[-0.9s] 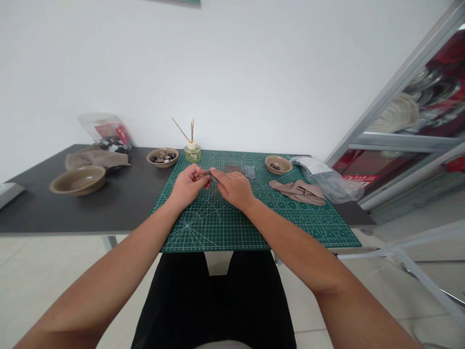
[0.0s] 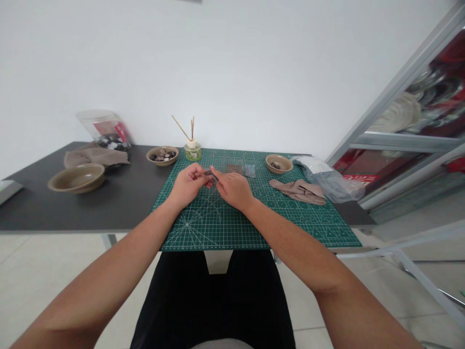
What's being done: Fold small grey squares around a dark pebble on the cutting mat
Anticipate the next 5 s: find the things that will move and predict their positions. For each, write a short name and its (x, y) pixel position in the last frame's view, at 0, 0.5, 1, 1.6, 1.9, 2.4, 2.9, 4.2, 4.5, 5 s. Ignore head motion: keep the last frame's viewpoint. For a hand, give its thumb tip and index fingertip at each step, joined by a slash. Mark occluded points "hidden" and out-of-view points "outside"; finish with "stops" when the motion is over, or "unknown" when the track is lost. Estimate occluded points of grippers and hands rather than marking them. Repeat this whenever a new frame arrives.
small grey square: (214, 176) (216, 177) (215, 175) (212, 179) (214, 178) (215, 178) (214, 178) (219, 179) (221, 179) (224, 175)
right hand: (217, 182)/(210, 168) (217, 181)/(211, 167) (218, 181)/(211, 168) (216, 183)/(207, 171) (217, 182)/(209, 171) (218, 181)/(210, 170) (218, 182)/(209, 173) (215, 181)/(216, 182) (216, 181)/(216, 181) (219, 176)/(219, 175)

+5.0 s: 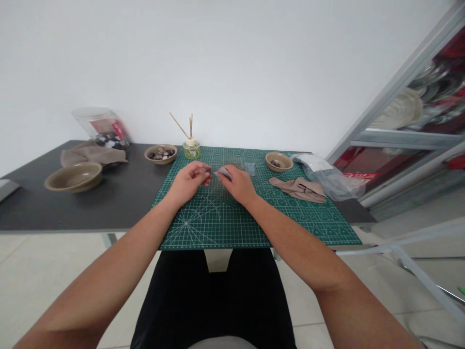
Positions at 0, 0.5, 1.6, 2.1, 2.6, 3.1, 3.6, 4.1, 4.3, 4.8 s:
dark pebble: (208, 170) (211, 173) (212, 178) (211, 178) (212, 179) (210, 179) (212, 175) (210, 174) (208, 173) (206, 176)
small grey square: (224, 174) (224, 176) (224, 178) (223, 178) (224, 178) (223, 176) (223, 178) (219, 178) (217, 178) (214, 181)
left hand: (212, 174)/(210, 169) (215, 179)/(211, 170) (216, 185)/(210, 180) (216, 184)/(209, 180) (218, 185)/(211, 180) (218, 187)/(208, 181) (217, 182)/(211, 177) (214, 179)/(209, 176) (212, 179)/(209, 176) (210, 181)/(206, 179)
right hand: (218, 174)/(218, 174) (218, 173)/(219, 172) (214, 181)/(216, 178) (214, 181)/(216, 178) (214, 182)/(216, 178) (215, 180)/(216, 177) (217, 180)/(212, 177) (217, 180)/(210, 174) stops

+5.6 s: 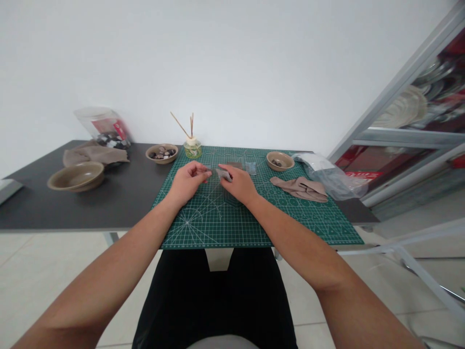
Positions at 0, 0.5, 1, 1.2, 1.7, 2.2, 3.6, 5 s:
dark pebble: (209, 170) (212, 171) (214, 179) (216, 179) (218, 185) (220, 183) stops
small grey square: (223, 174) (220, 188) stops
left hand: (213, 174)/(207, 172) (214, 179)/(212, 171) (215, 186)/(215, 182) (211, 186)/(217, 181) (216, 190)/(216, 185) stops
right hand: (222, 178)/(217, 166) (220, 179)/(220, 166) (213, 187)/(216, 179) (216, 185)/(217, 181) (218, 192)/(219, 188) stops

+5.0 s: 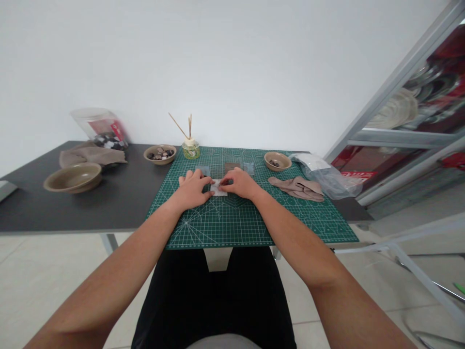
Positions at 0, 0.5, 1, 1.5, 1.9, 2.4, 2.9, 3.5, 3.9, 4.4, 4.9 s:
dark pebble: (219, 183) (219, 185) (232, 171) hidden hidden hidden hidden hidden hidden hidden hidden
small grey square: (219, 188) (219, 188) (219, 188) (220, 187) (239, 161) (263, 146) (220, 158) (214, 170) (211, 169) (214, 171) (215, 172)
left hand: (213, 193)/(212, 185) (213, 193)/(212, 185) (203, 179)/(204, 166) (204, 180)/(205, 170) (203, 180)/(211, 176) (203, 180)/(211, 177) (202, 181)/(210, 175) (199, 180)/(203, 172) (204, 181)/(210, 175) (201, 180)/(204, 174) (204, 181)/(205, 175)
right hand: (219, 190)/(220, 188) (219, 191)/(221, 189) (229, 174)/(228, 175) (219, 191)/(222, 180) (246, 155)/(243, 160) (272, 146)/(264, 156) (222, 163)/(219, 155) (216, 173)/(215, 166) (219, 173)/(215, 164) (219, 174)/(218, 164) (207, 177)/(214, 175)

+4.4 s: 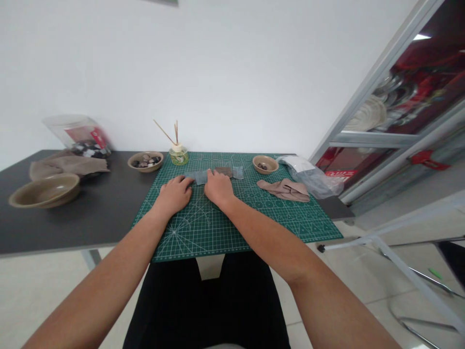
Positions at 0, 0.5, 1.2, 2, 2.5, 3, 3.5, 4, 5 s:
dark pebble: hidden hidden hidden hidden hidden (212, 172) (198, 182) (196, 182) (188, 178)
small grey square: (191, 176) (191, 176) (187, 179) (188, 174) (192, 179) (195, 187) (198, 194) (198, 194) (199, 183)
left hand: (190, 186)/(193, 180) (193, 187)/(194, 181) (190, 183)/(190, 174) (187, 168)/(186, 177) (194, 182)/(189, 181) (195, 188)/(195, 184) (197, 193)/(197, 188) (198, 187)/(195, 187) (193, 180)/(187, 178)
right hand: (208, 180)/(208, 170) (196, 183)/(204, 181) (198, 183)/(207, 180) (188, 182)/(193, 172) (196, 176)/(200, 181) (213, 173)/(209, 170) (196, 186)/(201, 179) (196, 190)/(197, 179) (197, 187)/(202, 187)

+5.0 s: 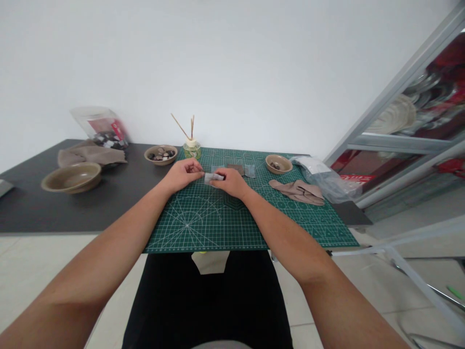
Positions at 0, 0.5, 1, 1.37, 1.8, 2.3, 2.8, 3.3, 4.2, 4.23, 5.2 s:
right hand: (210, 183)/(214, 183) (212, 179)/(213, 180) (208, 178)/(200, 171) (209, 177)/(201, 167) (209, 177)/(198, 168) (207, 178)/(201, 169) (207, 179)/(199, 170) (207, 178)/(200, 169) (211, 177)/(205, 171) stops

